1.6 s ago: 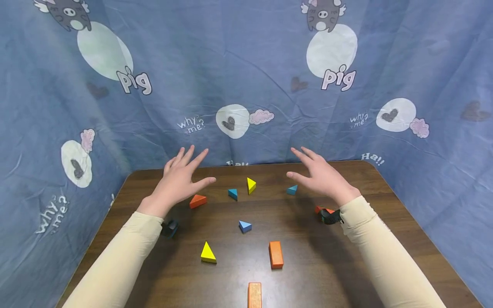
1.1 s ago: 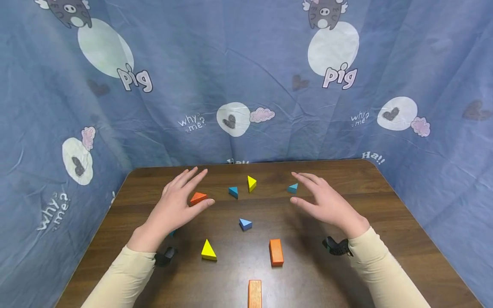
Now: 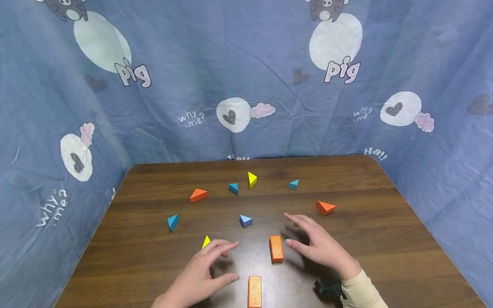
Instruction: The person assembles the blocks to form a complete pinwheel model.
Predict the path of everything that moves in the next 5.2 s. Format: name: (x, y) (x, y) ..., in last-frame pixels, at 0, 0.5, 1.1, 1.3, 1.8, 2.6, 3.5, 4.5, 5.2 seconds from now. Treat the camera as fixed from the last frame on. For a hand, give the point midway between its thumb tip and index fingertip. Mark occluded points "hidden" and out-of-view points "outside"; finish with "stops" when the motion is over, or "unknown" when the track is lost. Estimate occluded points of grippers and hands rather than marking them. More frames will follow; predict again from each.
orange rectangular block: (255, 292) (255, 292) (255, 292) (256, 291) (256, 291) (257, 281) (259, 274) stops
orange rectangular block: (277, 248) (277, 248) (277, 248) (277, 247) (277, 247) (273, 244) (258, 240) stops
left hand: (231, 259) (241, 274) (246, 287) (246, 288) (246, 286) (248, 278) (250, 271) (249, 271) (250, 275)
right hand: (277, 227) (273, 238) (271, 244) (271, 244) (272, 245) (267, 241) (253, 237) (252, 238) (252, 234)

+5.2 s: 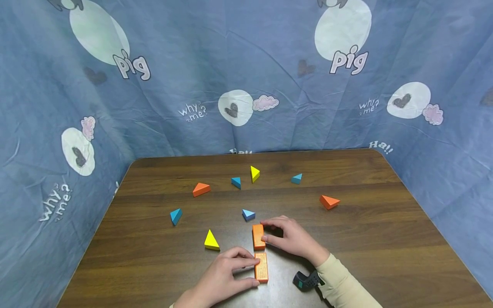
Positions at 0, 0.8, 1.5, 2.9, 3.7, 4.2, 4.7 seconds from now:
left hand: (252, 270) (252, 267) (251, 266) (252, 246) stops
right hand: (254, 229) (253, 231) (253, 232) (256, 223) (253, 205) (240, 211) (239, 214)

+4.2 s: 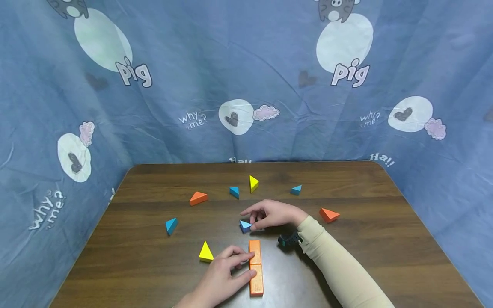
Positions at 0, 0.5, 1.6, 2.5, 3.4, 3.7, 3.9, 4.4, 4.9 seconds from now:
small light blue triangular block: (245, 226) (245, 227) (252, 225) (253, 235) stops
right hand: (238, 221) (238, 225) (246, 223) (246, 234) (244, 232) (244, 233) (244, 233) (248, 226) (264, 212)

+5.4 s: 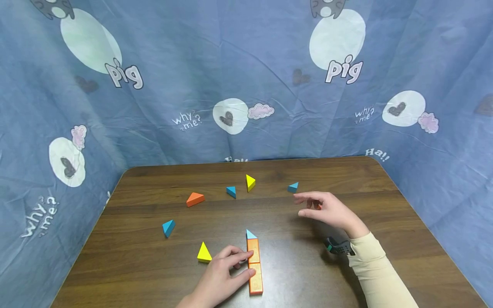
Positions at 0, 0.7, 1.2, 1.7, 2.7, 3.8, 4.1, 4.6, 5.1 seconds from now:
red-orange triangular block: (318, 207) (318, 207) (318, 207) (326, 211) (327, 210) (303, 204) (291, 206) (277, 212) (264, 223)
right hand: (289, 205) (322, 202) (326, 205) (323, 209) (323, 211) (301, 205) (290, 206) (275, 212) (262, 221)

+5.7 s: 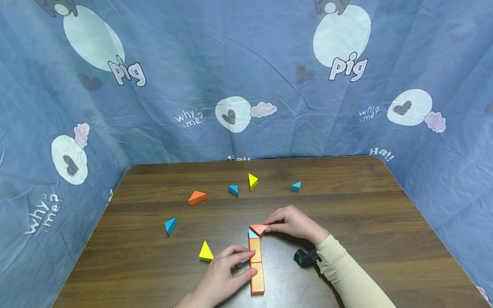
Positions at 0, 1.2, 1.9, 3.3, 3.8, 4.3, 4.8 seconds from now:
right hand: (256, 227) (256, 229) (260, 222) (278, 200) (287, 187) (294, 179) (292, 182)

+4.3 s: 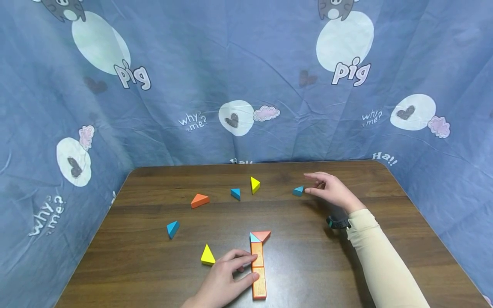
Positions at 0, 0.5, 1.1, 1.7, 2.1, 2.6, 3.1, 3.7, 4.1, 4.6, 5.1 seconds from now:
small blue triangular block: (299, 191) (299, 191) (299, 191) (298, 191) (298, 190) (293, 189) (282, 192) (270, 202) (263, 211) (256, 220) (255, 223)
right hand: (297, 183) (295, 186) (292, 188) (292, 189) (292, 189) (287, 186) (277, 190) (266, 200) (258, 209) (251, 217) (249, 220)

